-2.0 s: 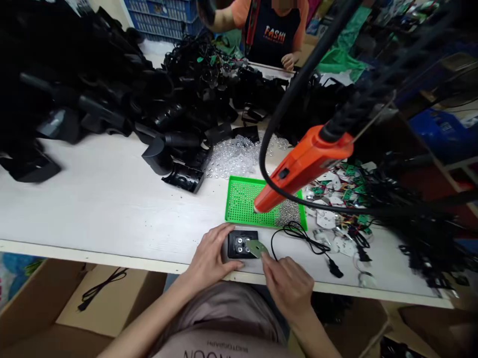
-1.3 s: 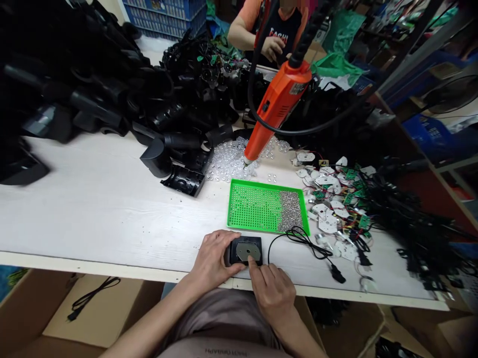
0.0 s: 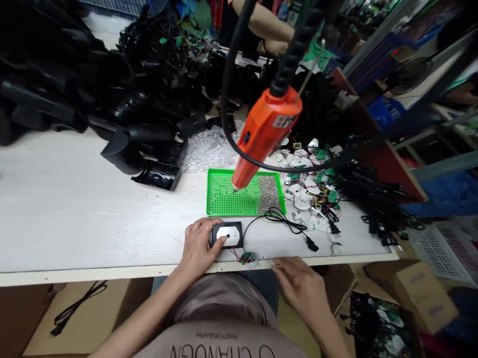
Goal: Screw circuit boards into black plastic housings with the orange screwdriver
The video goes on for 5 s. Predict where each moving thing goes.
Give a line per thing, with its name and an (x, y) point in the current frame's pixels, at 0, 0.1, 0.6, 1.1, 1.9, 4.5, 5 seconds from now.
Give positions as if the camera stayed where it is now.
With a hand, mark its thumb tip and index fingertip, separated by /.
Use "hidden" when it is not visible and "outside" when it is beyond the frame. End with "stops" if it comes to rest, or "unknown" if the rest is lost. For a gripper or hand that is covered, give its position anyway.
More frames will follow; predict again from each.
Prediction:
orange electric screwdriver: (263, 132) (263, 132) (263, 132) (263, 132) (271, 140) (303, 233) (280, 173)
left hand: (223, 235)/(221, 222) (223, 235)/(222, 222) (223, 236)/(222, 222) (220, 240)/(223, 219) (225, 242)/(231, 227) (229, 236)/(231, 226) (229, 235)/(221, 223)
right hand: (275, 264)/(271, 256) (258, 268)/(259, 250) (252, 241)/(247, 229) (231, 241)/(221, 232) (223, 174)/(235, 152) (269, 225)/(243, 197) (252, 174)/(243, 161)

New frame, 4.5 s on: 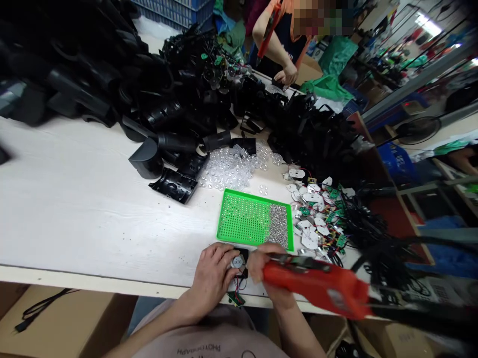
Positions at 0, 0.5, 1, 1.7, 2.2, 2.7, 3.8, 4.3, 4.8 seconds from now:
orange electric screwdriver: (317, 283) (296, 206) (316, 203) (315, 239) (331, 257) (337, 268) hidden (263, 203) (280, 206)
left hand: (236, 265)/(240, 254) (236, 264)/(230, 249) (234, 267)/(231, 248) (230, 266)/(233, 264) (230, 271)/(233, 269) (229, 277)/(229, 265) (225, 274)/(232, 268) (220, 276)/(231, 268) (222, 276)/(231, 268)
right hand: (300, 283)/(270, 238) (278, 212)/(267, 192) (295, 209)/(280, 188) (297, 277)/(254, 228) (310, 302)/(265, 235) (313, 313)/(269, 248) unknown

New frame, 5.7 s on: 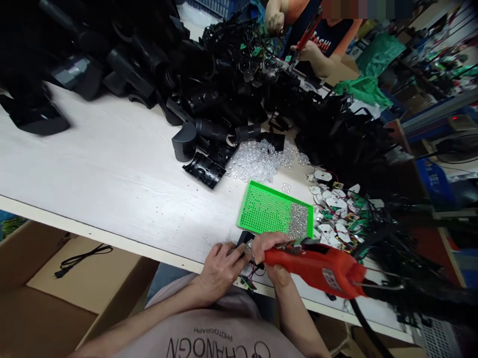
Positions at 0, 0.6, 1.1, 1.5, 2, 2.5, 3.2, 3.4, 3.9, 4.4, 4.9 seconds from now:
orange electric screwdriver: (316, 266) (294, 195) (289, 197) (350, 228) (374, 260) (398, 292) (377, 284) (371, 276) (344, 278) (340, 275) (293, 139)
black rectangular plastic housing: (249, 247) (253, 249) (253, 250) (255, 252) (255, 253) (257, 253) (259, 247) (260, 247) (258, 247) stops
wired white and green circuit boards with power cord: (249, 252) (256, 251) (255, 252) (255, 252) (255, 253) (258, 254) (258, 248) stops
left hand: (244, 260)/(251, 253) (241, 260)/(251, 255) (242, 261)/(251, 255) (246, 250)/(246, 240) (253, 263)/(258, 260) (258, 269)/(256, 269) (243, 256)/(253, 250) (243, 258)/(253, 251) (242, 258)/(253, 251) (242, 258)/(253, 251) (246, 263)/(255, 232)
right hand: (280, 275)/(264, 255) (274, 202)/(260, 185) (268, 204)/(259, 184) (338, 254)/(293, 206) (366, 296)/(313, 233) (376, 329)/(317, 252) (354, 295)/(321, 242) (347, 287)/(318, 243) (310, 280)/(288, 250) (314, 283)/(282, 241) (256, 250)/(261, 242)

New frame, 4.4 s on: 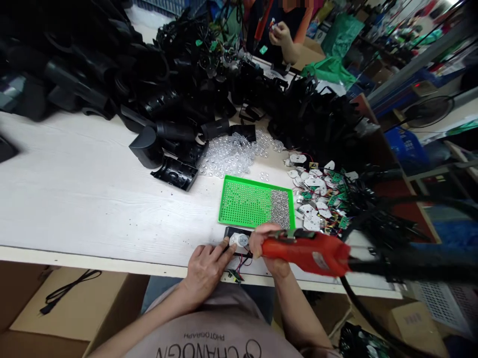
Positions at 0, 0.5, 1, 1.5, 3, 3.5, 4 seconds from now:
orange electric screwdriver: (308, 252) (246, 128) stops
wired white and green circuit boards with power cord: (240, 243) (241, 244) (234, 246) (265, 255) hidden hidden hidden
left hand: (225, 255)/(235, 246) (232, 259)/(236, 227) (231, 257)/(233, 232) (253, 269)/(255, 237) unknown
right hand: (281, 265)/(255, 230) (238, 245)/(243, 236) (239, 246)/(238, 243) (277, 256)/(271, 249) (253, 245)/(244, 241) (256, 169)/(259, 168) (272, 233)/(270, 217)

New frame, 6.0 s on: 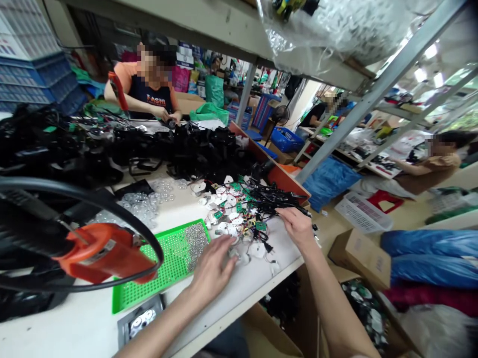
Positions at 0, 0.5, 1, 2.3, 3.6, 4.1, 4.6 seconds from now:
black rectangular plastic housing: (141, 322) (141, 322) (141, 322) (137, 334) (152, 328) (148, 340) (143, 345)
wired white and yellow circuit boards with power cord: (258, 250) (256, 253) (209, 278) (138, 330) (149, 334) (146, 344) (141, 348)
left hand: (233, 256)/(237, 239) (260, 258)/(260, 250) (210, 275)/(214, 253) (133, 352)/(122, 321) (146, 354)/(140, 317) outside/(134, 323) outside/(133, 329)
right hand: (283, 213)/(276, 210) (293, 205)/(287, 199) (282, 229)/(269, 227) (152, 338)/(139, 336) (160, 351)/(147, 341) (162, 355)/(149, 351) outside/(142, 354)

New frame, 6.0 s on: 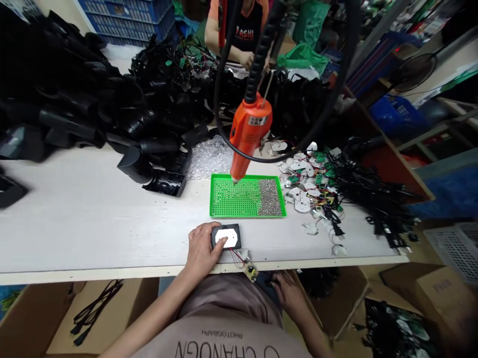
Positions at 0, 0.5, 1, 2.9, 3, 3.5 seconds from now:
black rectangular plastic housing: (226, 237) (226, 237) (227, 239) (207, 234) (209, 232) (210, 238)
wired white and yellow circuit boards with power cord: (226, 238) (227, 238) (228, 238) (208, 235) (210, 232) (212, 238)
left hand: (224, 237)/(219, 227) (224, 237)/(220, 226) (224, 238)/(221, 227) (203, 230)/(204, 215) (203, 233)/(203, 216) (214, 251)/(205, 221)
right hand: (276, 280)/(272, 282) (326, 237)/(315, 226) (240, 263)/(243, 251) (210, 236)/(215, 227) (212, 238)/(214, 231) (215, 239)/(212, 233)

